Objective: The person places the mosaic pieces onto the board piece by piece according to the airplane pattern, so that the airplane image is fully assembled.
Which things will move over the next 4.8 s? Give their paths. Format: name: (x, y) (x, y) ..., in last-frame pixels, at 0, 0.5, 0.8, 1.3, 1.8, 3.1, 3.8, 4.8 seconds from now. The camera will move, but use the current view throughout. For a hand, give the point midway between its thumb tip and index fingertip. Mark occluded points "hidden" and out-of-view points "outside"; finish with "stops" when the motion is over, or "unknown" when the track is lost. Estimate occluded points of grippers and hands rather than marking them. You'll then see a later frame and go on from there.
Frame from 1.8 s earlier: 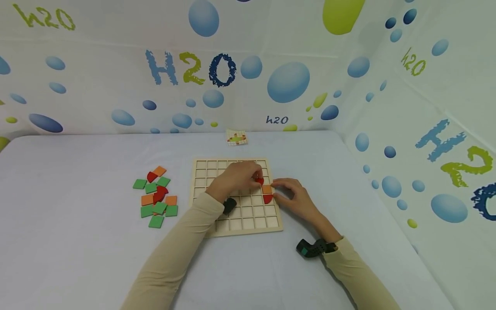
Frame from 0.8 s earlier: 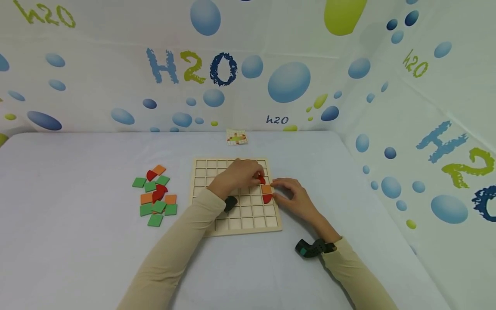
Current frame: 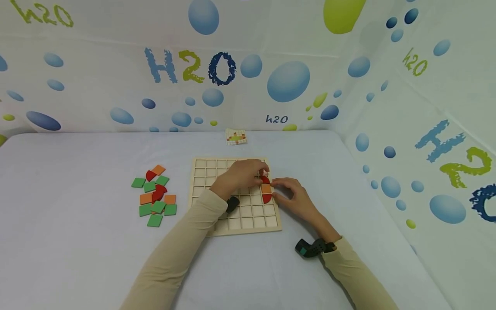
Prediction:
left hand: (260, 179) (258, 181) (259, 180) (260, 181) (257, 181) (239, 181) (221, 180) (192, 181)

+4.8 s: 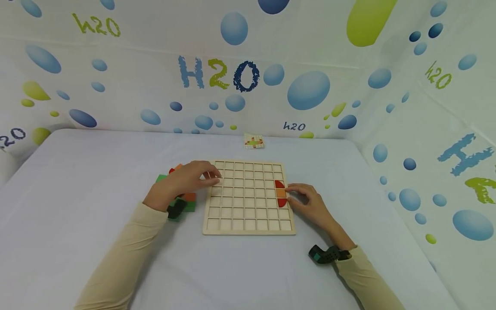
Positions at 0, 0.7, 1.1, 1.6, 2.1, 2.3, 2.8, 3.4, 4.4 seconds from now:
orange square tile: (190, 197) (190, 197) (190, 197) (190, 197) (191, 196) (193, 194) (195, 193) (197, 189) (206, 188)
left hand: (213, 181) (202, 184) (193, 185) (189, 191) (190, 189) (191, 189) (192, 193) (191, 191) (201, 189)

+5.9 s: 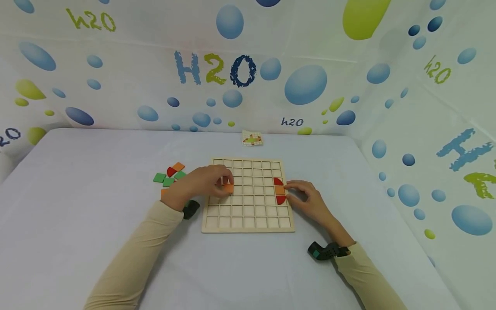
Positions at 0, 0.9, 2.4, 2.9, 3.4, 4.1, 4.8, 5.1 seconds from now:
orange square tile: (228, 189) (245, 192) (267, 198) (268, 199) stops
left hand: (223, 191) (240, 195) (264, 197) (262, 201) (262, 201) (262, 200) (251, 196) (246, 193)

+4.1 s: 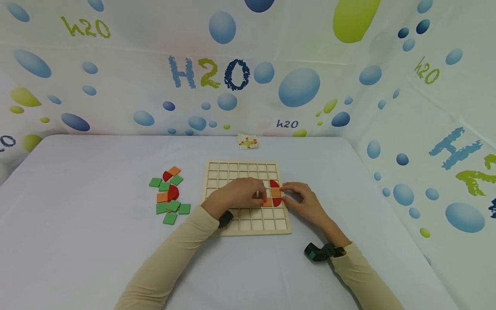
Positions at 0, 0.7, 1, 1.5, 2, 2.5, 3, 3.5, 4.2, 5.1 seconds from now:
left hand: (258, 202) (247, 199) (242, 196) (230, 193) (212, 187) (199, 178) (185, 171) (173, 170) (172, 174) (174, 175)

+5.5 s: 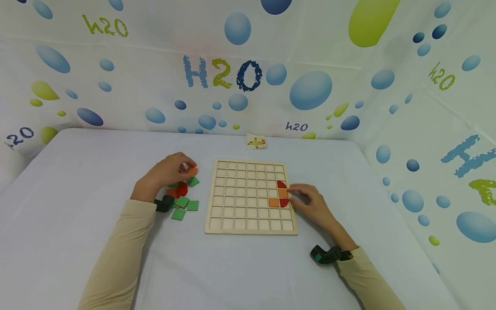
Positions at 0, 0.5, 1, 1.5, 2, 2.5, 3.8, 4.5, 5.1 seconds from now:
orange square tile: (192, 171) (196, 171) (203, 169) (212, 173) (223, 177) (236, 183) (261, 189) (272, 193) (274, 193)
left hand: (188, 172) (193, 171) (198, 170) (208, 175) (219, 181) (232, 185) (258, 191) (268, 195) (269, 195)

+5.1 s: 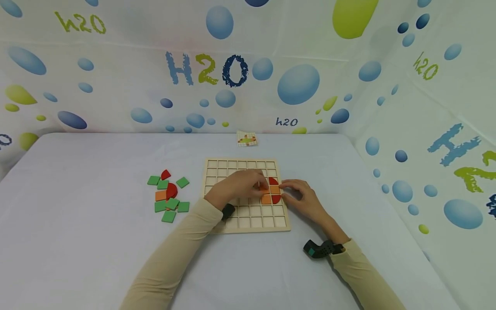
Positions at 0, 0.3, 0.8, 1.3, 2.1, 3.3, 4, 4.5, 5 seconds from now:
left hand: (260, 192) (259, 191) (257, 191) (253, 191) (237, 186) (208, 178) (194, 172) (183, 171) (178, 178)

